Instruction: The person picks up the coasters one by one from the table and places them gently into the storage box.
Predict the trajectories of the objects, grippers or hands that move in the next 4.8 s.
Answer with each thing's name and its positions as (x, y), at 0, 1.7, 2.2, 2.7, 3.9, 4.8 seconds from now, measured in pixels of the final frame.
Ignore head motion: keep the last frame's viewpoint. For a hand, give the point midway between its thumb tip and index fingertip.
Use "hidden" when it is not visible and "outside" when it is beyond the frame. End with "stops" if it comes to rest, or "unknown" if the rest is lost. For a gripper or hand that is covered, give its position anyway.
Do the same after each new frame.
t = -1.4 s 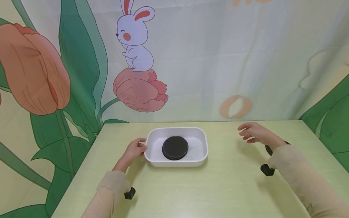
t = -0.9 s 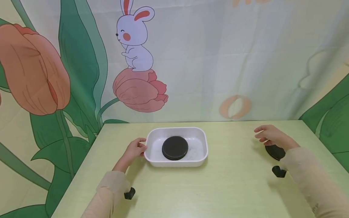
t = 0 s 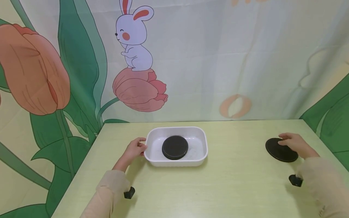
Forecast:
round black coaster: hidden (273, 156) (273, 158) (272, 159) (244, 139) (214, 139)

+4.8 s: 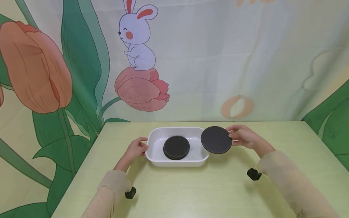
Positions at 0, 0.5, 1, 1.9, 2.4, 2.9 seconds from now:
round black coaster: (216, 140) (201, 140) (187, 141) (178, 143) (177, 145) (177, 146)
right hand: (222, 132) (208, 132) (196, 133) (187, 137) stops

